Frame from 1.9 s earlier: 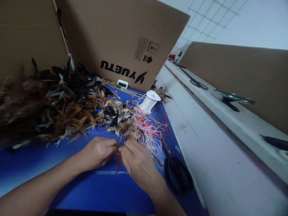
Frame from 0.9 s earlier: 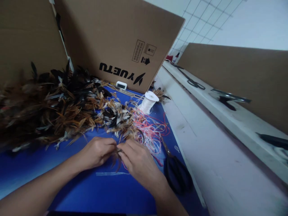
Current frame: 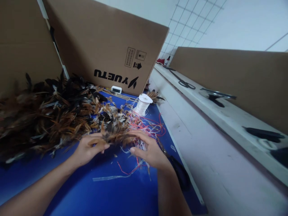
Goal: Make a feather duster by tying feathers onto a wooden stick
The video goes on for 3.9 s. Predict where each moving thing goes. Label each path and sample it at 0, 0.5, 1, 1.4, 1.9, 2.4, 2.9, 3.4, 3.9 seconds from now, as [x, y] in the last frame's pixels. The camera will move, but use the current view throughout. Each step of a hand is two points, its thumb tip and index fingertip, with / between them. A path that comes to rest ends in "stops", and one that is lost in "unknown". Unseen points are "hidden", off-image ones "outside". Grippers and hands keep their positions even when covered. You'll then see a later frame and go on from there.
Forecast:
small bunch of brown feathers: [118, 137] [112, 130] [112, 129] [111, 130] [110, 130] [113, 130] [114, 132] [114, 135] [115, 135]
short pink string: [122, 169] [122, 169] [122, 169] [134, 162] [124, 139] [111, 144] [112, 145] [111, 147] [110, 148]
left hand: [108, 144]/[102, 153] [104, 139]/[100, 147] [105, 139]/[101, 144] [106, 140]/[103, 144] [106, 139]/[107, 141] [108, 139]/[107, 140] [110, 143]/[110, 143] [111, 145]/[111, 145] [112, 145]/[110, 146]
right hand: [132, 148]/[129, 135] [147, 141]/[142, 137] [124, 172]/[126, 170] [135, 154]/[135, 157] [124, 138]/[124, 135] [116, 146]/[116, 148] [117, 147]/[116, 148] [116, 148]/[115, 149] [115, 148]/[114, 150]

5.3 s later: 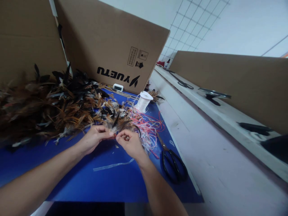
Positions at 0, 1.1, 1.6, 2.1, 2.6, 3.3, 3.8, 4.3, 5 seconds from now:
small bunch of brown feathers: [118, 125] [118, 125] [118, 124] [118, 129] [119, 129] [121, 129] [125, 142] [120, 123] [122, 124]
short pink string: [114, 136] [115, 135] [117, 135] [109, 139] [115, 138] [114, 140] [114, 142] [113, 133] [109, 130]
left hand: [115, 134]/[112, 135] [115, 133]/[113, 133] [114, 134]/[112, 136] [112, 140]/[111, 145] unknown
right hand: [118, 138]/[117, 140] [119, 140]/[117, 141] [124, 135]/[121, 137] [114, 145]/[113, 146] [116, 131]/[116, 133] [119, 143]/[117, 147] [111, 134]/[112, 137] [118, 134]/[121, 134] [112, 128]/[116, 131]

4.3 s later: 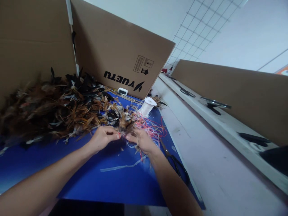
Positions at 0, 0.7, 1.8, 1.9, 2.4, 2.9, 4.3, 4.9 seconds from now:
left hand: [121, 136]/[120, 138] [116, 132]/[117, 137] [117, 133]/[118, 135] [117, 133]/[118, 134] [118, 135]/[122, 138] [118, 133]/[120, 135] [122, 135]/[121, 135] [122, 133]/[120, 129]
right hand: [126, 137]/[128, 137] [122, 131]/[124, 134] [123, 135]/[123, 140] [123, 134]/[123, 139] [125, 134]/[126, 138] [123, 135]/[125, 140] [124, 135]/[122, 139] [127, 132]/[132, 130]

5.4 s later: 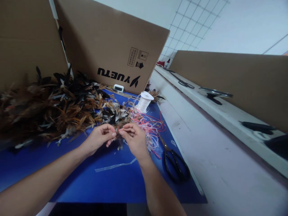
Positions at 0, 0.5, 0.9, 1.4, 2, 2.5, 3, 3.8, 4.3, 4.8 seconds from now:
small bunch of brown feathers: [120, 131] [119, 138] [118, 139] [119, 140] [118, 140] stops
left hand: [117, 133]/[114, 133] [118, 135]/[115, 136] [119, 137]/[116, 138] [119, 137]/[117, 139] [118, 135]/[116, 141] [119, 138]/[116, 144] [118, 136]/[117, 141] [117, 134]/[117, 137] [118, 134]/[117, 136] [118, 135]/[117, 140]
right hand: [121, 131]/[123, 128] [120, 133]/[120, 132] [120, 132]/[119, 132] [119, 132]/[119, 132] [117, 134]/[117, 130] [117, 135]/[118, 134] [119, 134]/[120, 133] [115, 138]/[119, 135] [115, 138]/[120, 133] [118, 132]/[118, 132]

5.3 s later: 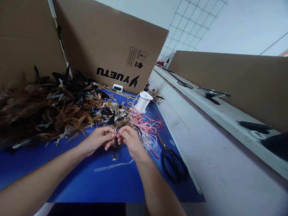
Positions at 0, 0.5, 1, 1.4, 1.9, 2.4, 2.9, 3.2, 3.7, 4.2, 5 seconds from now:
small bunch of brown feathers: [115, 142] [115, 143] [117, 142] [117, 141] [117, 141] [118, 134] [118, 133] [119, 133] [120, 130] stops
short pink string: [116, 133] [113, 133] [112, 138] [111, 139] [110, 140] [113, 137] [111, 139] [112, 141] [112, 140] [113, 136] [113, 137]
left hand: [117, 134]/[115, 138] [115, 136]/[114, 136] [113, 139]/[112, 135] [113, 139]/[112, 136] [114, 139]/[112, 137] [115, 136]/[112, 135] stops
right hand: [119, 131]/[120, 132] [115, 136]/[115, 138] [114, 140]/[112, 143] [113, 142]/[110, 144] [113, 143]/[111, 143] [115, 138]/[115, 136] [114, 137]/[115, 137] [115, 137]/[117, 135] [114, 137]/[116, 136] [115, 137]/[115, 135] [111, 137]/[116, 134]

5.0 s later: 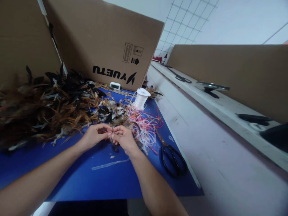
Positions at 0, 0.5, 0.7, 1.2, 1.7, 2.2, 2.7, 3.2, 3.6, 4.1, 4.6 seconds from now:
small bunch of brown feathers: [119, 128] [119, 128] [119, 128] [121, 128] [124, 132] [123, 132] [122, 134] [120, 136] [112, 121] [90, 124] [0, 91]
short pink string: [110, 136] [111, 136] [111, 136] [112, 135] [113, 135] [113, 135] [113, 136] [115, 138] [103, 124] hidden hidden
left hand: [112, 135]/[112, 132] [112, 135]/[111, 130] [112, 136]/[111, 130] [113, 134]/[111, 131] [112, 134]/[111, 132] [111, 134]/[110, 132] [111, 134]/[109, 131] [115, 139]/[116, 139] [103, 123]/[102, 126] [83, 130]/[78, 138] outside
right hand: [108, 135]/[113, 132] [110, 136]/[116, 131] [111, 136]/[117, 131] [114, 136]/[118, 131] [118, 136]/[119, 131] [120, 136]/[121, 132] [120, 137]/[120, 133] [118, 136]/[119, 133] [131, 121]/[134, 121] [127, 124]/[129, 122] [125, 127]/[124, 126]

